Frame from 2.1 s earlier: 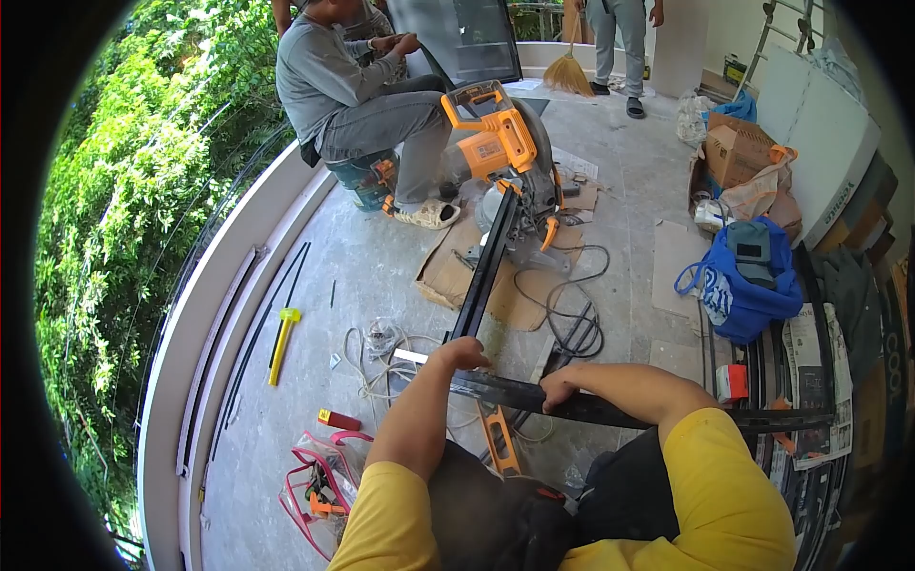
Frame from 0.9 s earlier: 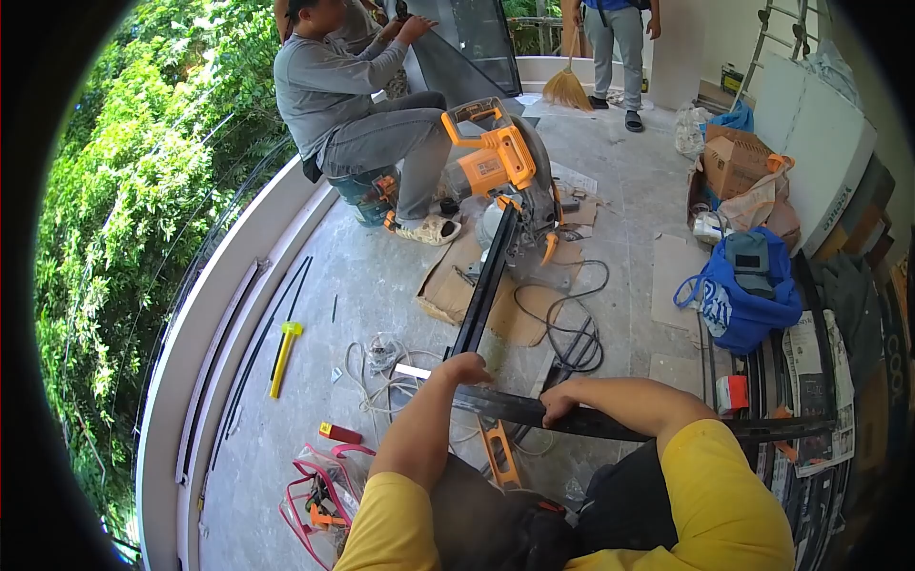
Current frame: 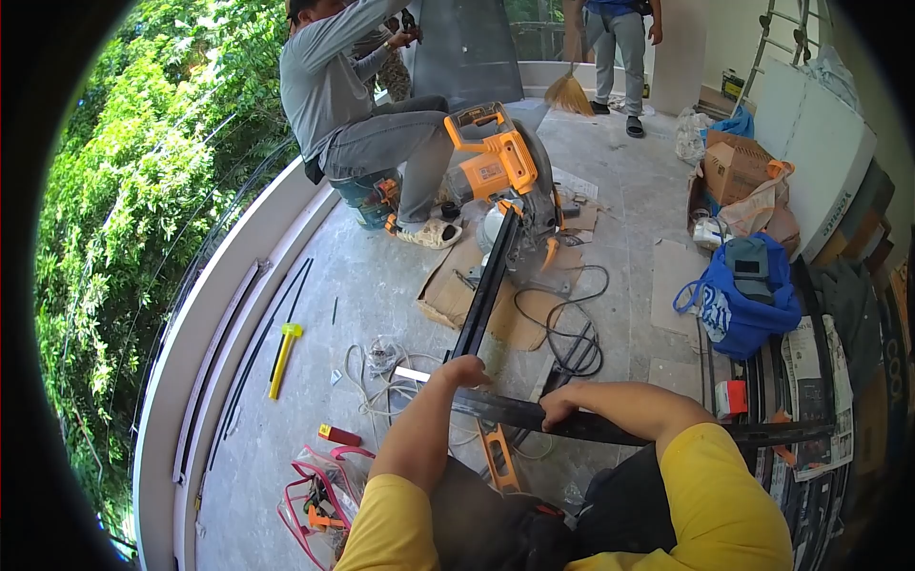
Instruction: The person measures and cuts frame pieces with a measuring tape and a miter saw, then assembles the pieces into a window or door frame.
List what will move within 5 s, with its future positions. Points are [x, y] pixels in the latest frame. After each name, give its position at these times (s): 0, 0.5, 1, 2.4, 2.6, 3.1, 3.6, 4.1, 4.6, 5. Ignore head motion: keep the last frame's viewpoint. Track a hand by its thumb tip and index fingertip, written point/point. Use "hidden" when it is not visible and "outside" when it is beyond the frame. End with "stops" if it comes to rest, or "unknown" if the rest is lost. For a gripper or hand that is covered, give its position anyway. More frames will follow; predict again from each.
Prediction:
dark mesh screen sheet: [479, 71] [479, 71] [479, 71] [546, 148] [552, 142] [551, 149] [544, 142] [543, 142] [539, 134] [539, 131]
right hand: [545, 432]/[554, 419] [547, 432]/[553, 418] [548, 434]/[552, 416] [623, 247]/[649, 232] [609, 204]/[632, 186] [611, 195]/[613, 189] [607, 190]/[610, 185] [609, 188]/[611, 183] [621, 186]/[621, 182] [622, 187]/[622, 183]

